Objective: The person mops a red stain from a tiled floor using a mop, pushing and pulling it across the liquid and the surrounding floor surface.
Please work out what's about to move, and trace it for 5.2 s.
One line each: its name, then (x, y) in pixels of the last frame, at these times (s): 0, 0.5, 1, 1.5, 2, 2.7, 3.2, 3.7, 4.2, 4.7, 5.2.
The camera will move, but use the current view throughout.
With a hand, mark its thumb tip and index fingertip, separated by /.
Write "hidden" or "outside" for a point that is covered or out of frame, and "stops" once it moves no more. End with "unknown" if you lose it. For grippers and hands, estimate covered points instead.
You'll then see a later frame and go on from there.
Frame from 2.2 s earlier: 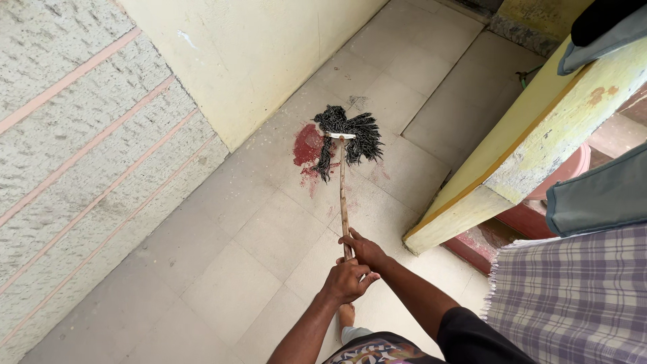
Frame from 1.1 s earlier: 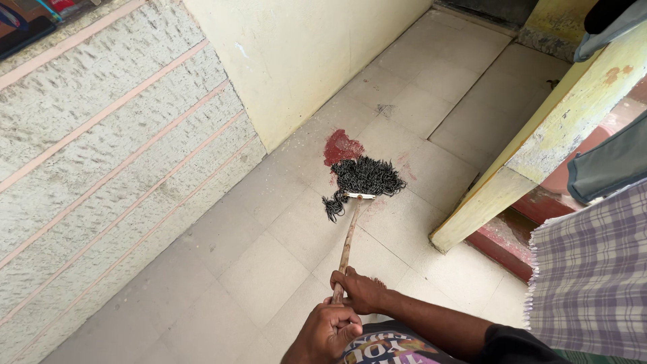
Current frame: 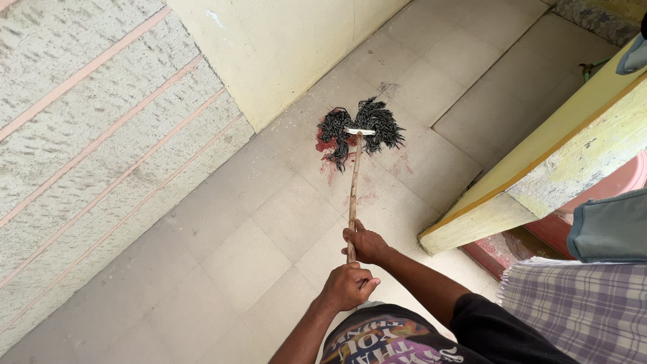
black string mop with wooden handle: (360, 136) (348, 201) (355, 161) (358, 86) (359, 102) (354, 136) (345, 63) (346, 61) (322, 110) (322, 79) (349, 22)
left hand: (377, 282)/(370, 288) outside (377, 299)/(366, 312) (418, 204)/(408, 212) (404, 223)/(394, 232) (388, 274)/(377, 276) (375, 175)/(370, 176) (378, 179)/(369, 179) (299, 234)/(301, 230) (293, 187)/(293, 187) (356, 126)/(354, 127)
right hand: (343, 254)/(349, 241) (317, 334)/(327, 304) (331, 279)/(341, 259) (366, 195)/(372, 183) (353, 216)/(356, 199) (346, 255)/(343, 239) (337, 171)/(343, 161) (330, 162)/(347, 159) (288, 213)/(297, 206) (283, 178)/(296, 173) (337, 130)/(344, 124)

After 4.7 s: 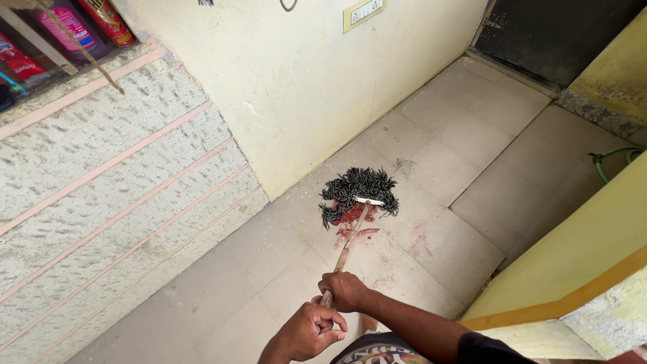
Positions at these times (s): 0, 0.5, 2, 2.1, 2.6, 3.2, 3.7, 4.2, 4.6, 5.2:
black string mop with wooden handle: (368, 204) (387, 139) (387, 185) (395, 170) (429, 126) (405, 143) (380, 168) (432, 137) (471, 111) (454, 124)
left hand: (342, 336)/(341, 335) (400, 250)/(397, 250) (330, 280)/(323, 280) (342, 266)/(336, 266) (394, 209)/(389, 208) (341, 230)/(334, 226) (298, 247)/(295, 243) (357, 211)/(353, 209) (417, 189)/(411, 188) (395, 195)/(389, 193)
right hand: (320, 302)/(333, 296) (370, 237)/(378, 230) (311, 259)/(328, 257) (321, 248)/(338, 247) (380, 206)/(382, 200) (328, 217)/(342, 214) (296, 230)/(307, 229) (349, 205)/(356, 201) (401, 191)/(404, 180) (378, 195)/(386, 184)

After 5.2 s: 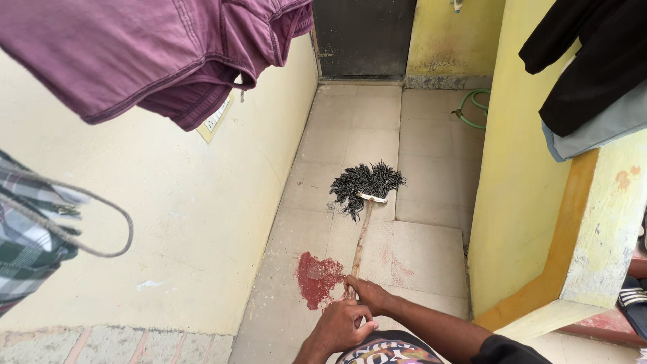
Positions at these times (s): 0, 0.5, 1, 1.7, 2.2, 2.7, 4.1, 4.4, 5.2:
black string mop with wooden handle: (371, 201) (363, 233) (382, 179) (397, 137) (394, 177) (395, 164) (430, 135) (432, 132) (435, 72)
left hand: (375, 326)/(366, 324) outside/(360, 360) (390, 288)/(387, 288) (433, 237)/(421, 243) (395, 296)/(388, 300) (391, 272)/(389, 272) (459, 222)/(448, 226) (450, 214)/(443, 221) (480, 146)/(470, 154)
right hand: (349, 305)/(348, 288) (343, 334)/(339, 315) (367, 278)/(364, 265) (388, 231)/(393, 222) (368, 287)/(362, 275) (370, 264)/(367, 257) (416, 234)/(414, 226) (416, 227)/(414, 221) (437, 162)/(443, 157)

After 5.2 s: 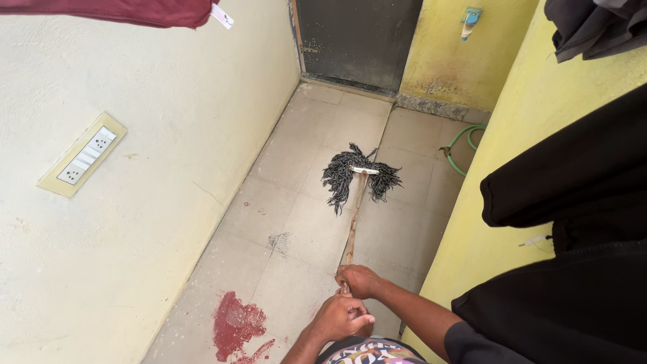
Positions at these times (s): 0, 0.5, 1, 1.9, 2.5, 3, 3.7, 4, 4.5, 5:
black string mop with wooden handle: (364, 174) (367, 179) (338, 239) (360, 156) (371, 127) (348, 164) (356, 128) (367, 97) (365, 105) (352, 137)
left hand: (373, 322)/(362, 322) (370, 318)/(360, 320) outside (366, 278)/(357, 287) (395, 229)/(379, 238) (340, 290)/(320, 302) (354, 234)/(340, 244) (386, 181)/(375, 194) (385, 189)/(373, 205) (359, 253)/(348, 264)
right hand: (339, 295)/(348, 289) (335, 292)/(341, 282) (302, 333)/(304, 326) (337, 266)/(345, 263) (355, 224)/(365, 220) (300, 272)/(318, 267) (318, 236)/(334, 228) (352, 197)/(363, 188) (346, 200)/(356, 193) (318, 249)/(329, 241)

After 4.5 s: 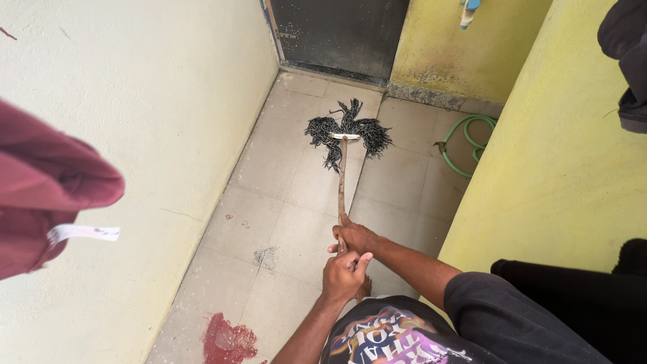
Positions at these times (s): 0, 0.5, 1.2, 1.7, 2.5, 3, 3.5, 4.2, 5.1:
black string mop with wooden handle: (345, 140) (329, 193) (335, 106) (335, 105) (305, 160) (306, 125) (293, 50) (304, 136) (284, 107)
left hand: (370, 254)/(357, 271) (340, 355)/outside (378, 206)/(368, 218) (388, 195)/(376, 214) (355, 296)/(347, 310) (355, 176)/(345, 190) (328, 124)/(319, 136) (353, 259)/(342, 266) (350, 222)/(342, 229)
right hand: (327, 252)/(339, 238) (294, 334)/(307, 315) (342, 209)/(342, 203) (342, 205)/(344, 193) (321, 296)/(320, 281) (319, 192)/(319, 182) (310, 144)/(301, 140) (331, 258)/(320, 248) (321, 222)/(319, 214)

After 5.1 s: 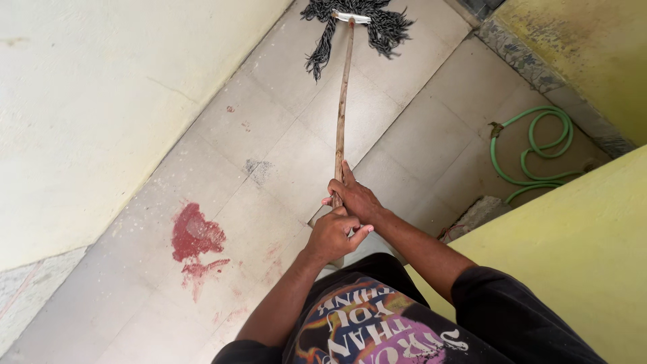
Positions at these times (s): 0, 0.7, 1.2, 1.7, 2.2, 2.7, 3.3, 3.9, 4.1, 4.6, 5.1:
black string mop with wooden handle: (351, 26) (353, 18) (314, 47) (283, 87) (285, 67) (278, 100) (255, 224) (229, 193) (235, 154) (208, 150) (126, 292)
left hand: (370, 231)/(356, 232) (381, 118)/(368, 126) (307, 266)/(295, 268) (245, 338)/(233, 346) (284, 206)/(273, 210) (252, 255)/(239, 260) outside outside (235, 363)/(234, 354) (203, 322)/(198, 319) outside
right hand: (334, 202)/(335, 193) (334, 100)/(347, 90) (267, 219)/(278, 205) (234, 288)/(227, 271) (255, 170)/(266, 158) (225, 202)/(240, 189) outside/(174, 350) (188, 352)/(202, 335) (211, 299)/(222, 289) (183, 277)/(197, 255) outside

